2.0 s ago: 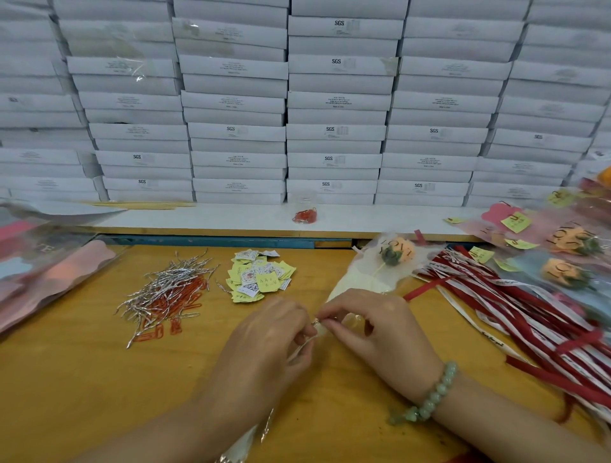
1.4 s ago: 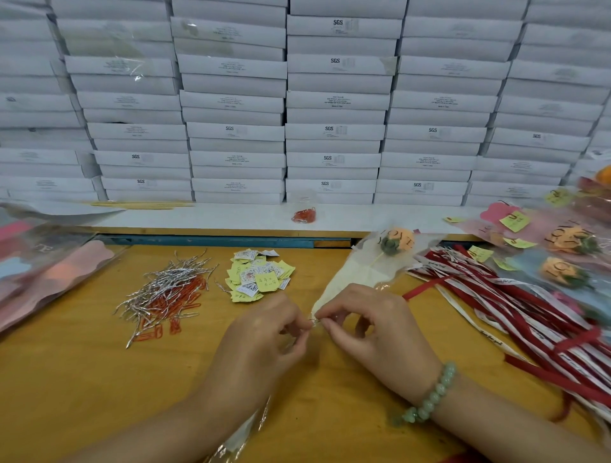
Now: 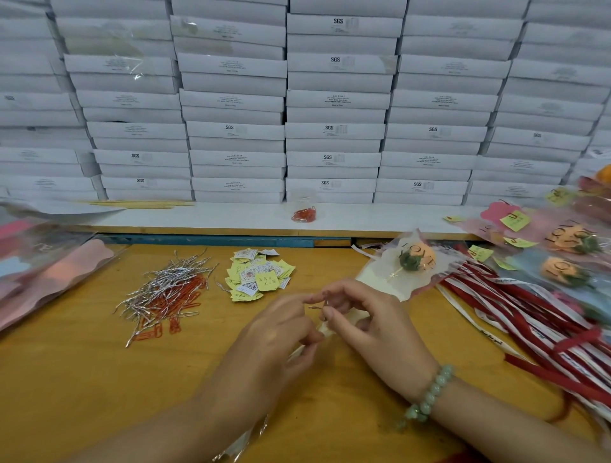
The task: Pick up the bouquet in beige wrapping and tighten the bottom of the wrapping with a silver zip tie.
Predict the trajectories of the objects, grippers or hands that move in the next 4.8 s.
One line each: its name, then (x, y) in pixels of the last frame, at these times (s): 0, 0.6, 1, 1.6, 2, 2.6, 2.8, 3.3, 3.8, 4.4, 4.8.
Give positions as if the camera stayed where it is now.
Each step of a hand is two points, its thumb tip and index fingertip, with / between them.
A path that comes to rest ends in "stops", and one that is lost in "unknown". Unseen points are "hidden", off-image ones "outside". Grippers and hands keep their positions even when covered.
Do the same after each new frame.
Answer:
orange rose bouquet in beige wrapping: (370, 283) (367, 286) (355, 284) (355, 279) (355, 281) (374, 282) (382, 278) (395, 283) (390, 283) (389, 286) (378, 277)
silver twist tie: (316, 309) (315, 319) (316, 316) (314, 320) (311, 325) (316, 332) (321, 334) (324, 336) (324, 335) hidden hidden
left hand: (317, 343)/(313, 349) (310, 342)/(312, 346) (308, 335)/(310, 336) (309, 332)/(301, 334) (310, 331)/(312, 320) (316, 339)/(309, 334) (321, 339)/(311, 336) (327, 344)/(316, 340) (325, 339)/(310, 329) (328, 342)/(327, 330) (321, 337)/(325, 328)
right hand: (322, 311)/(313, 301) (320, 321)/(302, 306) (318, 318)/(306, 309) (316, 317)/(313, 313) (312, 329)/(304, 320) (310, 343)/(299, 322) (313, 347)/(309, 333) (313, 339)/(315, 333) (314, 343)/(317, 334) (319, 347)/(326, 341) (318, 358)/(321, 344)

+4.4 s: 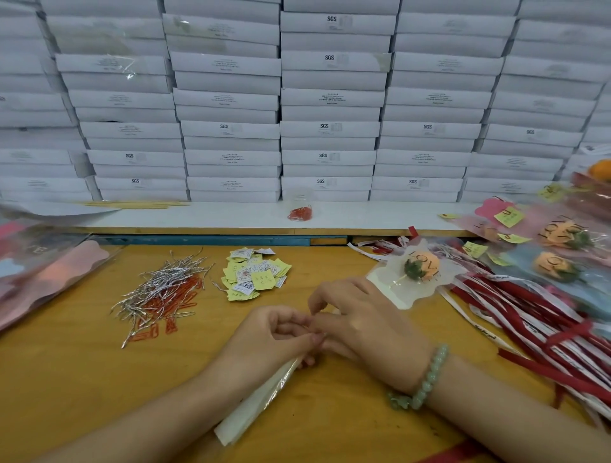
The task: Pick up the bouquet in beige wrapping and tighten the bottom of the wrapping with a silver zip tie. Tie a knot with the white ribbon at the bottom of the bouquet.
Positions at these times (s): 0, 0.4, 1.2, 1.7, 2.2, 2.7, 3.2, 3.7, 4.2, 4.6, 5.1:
orange rose bouquet in beige wrapping: (384, 284) (373, 275) (327, 283) (333, 275) (339, 302) (343, 305) (336, 321) (325, 315) (327, 333) (338, 315) (334, 308)
silver twist tie: hidden hidden (308, 311) (317, 309) (327, 330) (333, 334) (324, 356) (311, 339) (316, 361) stops
white printed ribbon: (476, 326) (476, 326) (449, 301) (387, 318) (364, 366) (370, 363) (342, 358) (361, 337) (359, 352) (368, 307) (315, 334)
left hand: (324, 340)/(322, 328) (316, 335)/(321, 325) (305, 315)/(308, 305) (312, 307)/(316, 295) (328, 332)/(322, 323) (319, 355)/(327, 329) (293, 301)/(283, 331) (270, 253)/(297, 255) (307, 300)/(334, 266) (356, 336)/(364, 334) (315, 300)/(343, 326)
right hand: (315, 344)/(322, 339) (313, 356)/(317, 342) (446, 308)/(472, 307) (373, 311)/(385, 320) (313, 318)/(305, 342) (324, 324)/(313, 342) (353, 299)/(368, 341) (409, 256)/(410, 319) (403, 255)/(403, 333) (385, 233)/(324, 270) (345, 307)/(341, 309)

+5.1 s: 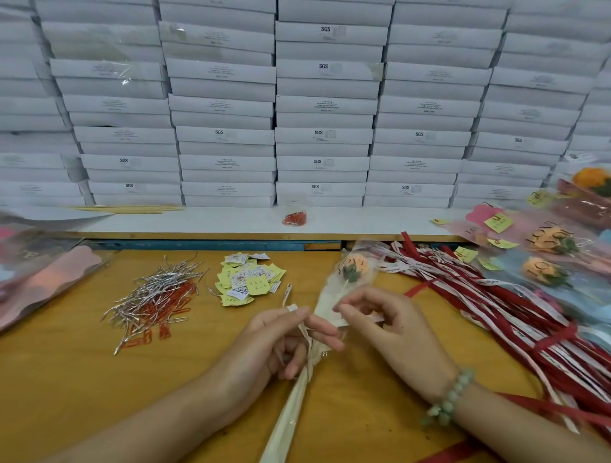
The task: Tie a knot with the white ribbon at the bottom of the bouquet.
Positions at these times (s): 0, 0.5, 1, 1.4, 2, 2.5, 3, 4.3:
orange rose bouquet in beige wrapping: (327, 313) (326, 310) (327, 308) (326, 309) (327, 311) (326, 310) (325, 323) (341, 326)
white printed ribbon: (309, 339) (317, 335) (326, 336) (324, 330) (328, 336) (332, 331) (328, 336) (323, 361)
left hand: (309, 305)/(337, 330) (315, 322)/(320, 320) (329, 334)/(327, 322) (318, 331)/(317, 321) (328, 335)/(320, 322) (325, 342)/(322, 331) (298, 301)/(313, 325) (246, 342)/(259, 330)
right hand: (339, 311)/(334, 313) (329, 334)/(326, 331) (321, 341)/(316, 347) (320, 339)/(319, 339) (318, 348)/(334, 347) (337, 327)/(326, 321) (341, 317)/(364, 335) (355, 334)/(387, 349)

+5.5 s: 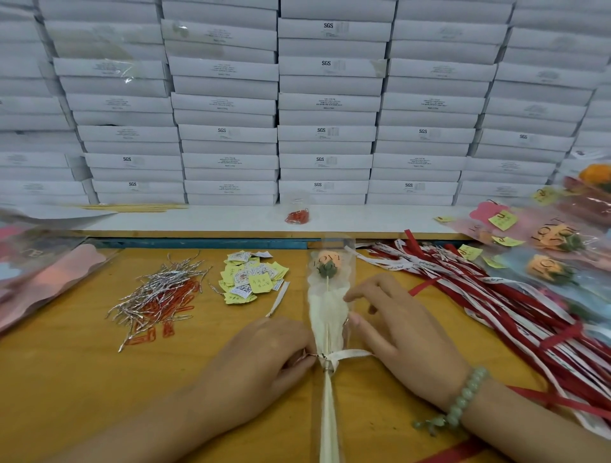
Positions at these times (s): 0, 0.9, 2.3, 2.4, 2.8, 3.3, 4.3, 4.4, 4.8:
orange rose bouquet in beige wrapping: (328, 323) (329, 320) (323, 314) (323, 314) (323, 314) (322, 312) (326, 312) (326, 312) (331, 315)
white printed ribbon: (334, 357) (324, 358) (328, 359) (328, 359) (326, 357) (322, 349) (324, 349) (325, 350) (328, 354)
left hand: (318, 356)/(315, 363) (315, 320)/(330, 303) (329, 350)/(343, 369) (316, 353)/(327, 378) (328, 337)/(332, 363) (318, 328)/(321, 344) (328, 348)/(323, 336) (326, 346)/(321, 336) (322, 354)/(325, 346)
right hand: (347, 316)/(337, 303) (336, 360)/(338, 360) (327, 341)/(332, 327) (327, 339)/(331, 327) (337, 324)/(329, 318) (330, 336)/(330, 337) (326, 351)/(324, 322) (324, 352)/(324, 323) (321, 354)/(322, 322)

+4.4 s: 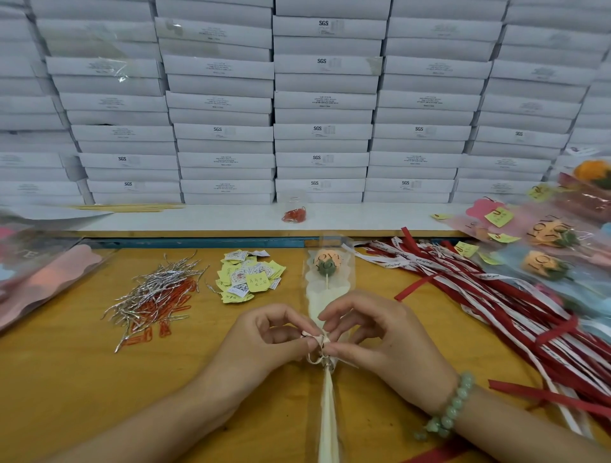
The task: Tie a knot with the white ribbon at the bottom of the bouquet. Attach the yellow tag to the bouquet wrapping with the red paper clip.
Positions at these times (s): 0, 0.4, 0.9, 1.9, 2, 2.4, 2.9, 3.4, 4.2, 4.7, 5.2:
orange rose bouquet in beige wrapping: (323, 310) (327, 312) (327, 312) (327, 312) (327, 312) (336, 324) (339, 326) (336, 325) (338, 380) stops
white printed ribbon: (322, 347) (326, 351) (329, 358) (327, 356) (327, 356) (338, 362) (338, 365) (331, 362) (336, 453) stops
left hand: (323, 344)/(318, 334) (319, 352)/(322, 344) (324, 356)/(333, 358) (323, 355)/(328, 356) (323, 356)/(328, 357) (324, 367)/(325, 365) (320, 373)/(317, 378) (313, 347)/(329, 334) (271, 286)/(288, 306) (262, 304)/(269, 275) (262, 304)/(262, 273)
right hand: (321, 350)/(321, 321) (318, 352)/(318, 320) (325, 353)/(325, 353) (332, 347)/(323, 348) (331, 347)/(324, 348) (352, 349)/(351, 354) (371, 351)/(374, 355) (359, 313)/(351, 317) (357, 310)/(341, 313) (359, 316)/(343, 318) (359, 318)/(343, 319)

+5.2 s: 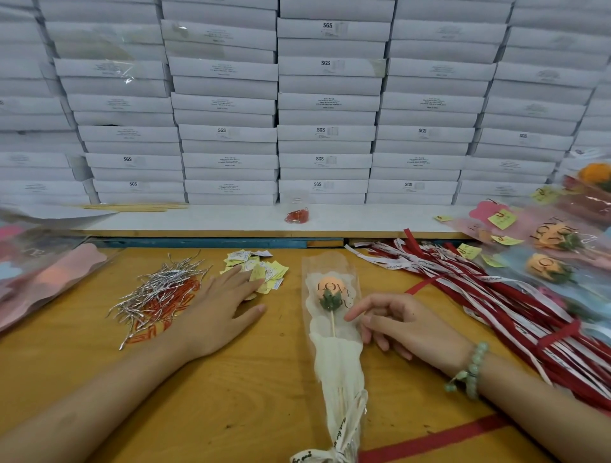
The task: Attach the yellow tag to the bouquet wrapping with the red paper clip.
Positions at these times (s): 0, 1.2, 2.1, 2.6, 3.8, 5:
orange rose bouquet in beige wrapping: (339, 380) (339, 380) (339, 380) (339, 380) (339, 380) (318, 417)
yellow tag: (258, 278) (335, 312) (333, 318) (342, 299) (316, 289) (312, 296)
red paper clip: hidden hidden hidden (190, 293) (281, 288) (308, 287)
left hand: (264, 304)/(265, 273) (228, 271)/(238, 274) (189, 297)/(187, 304) (173, 278)/(185, 288) (273, 278)/(281, 276) (299, 274)/(306, 265)
right hand: (360, 319)/(345, 320) (346, 309)/(342, 315) (341, 313)/(339, 317) (352, 291)/(346, 304) (318, 282)/(317, 279) (312, 287)/(313, 289)

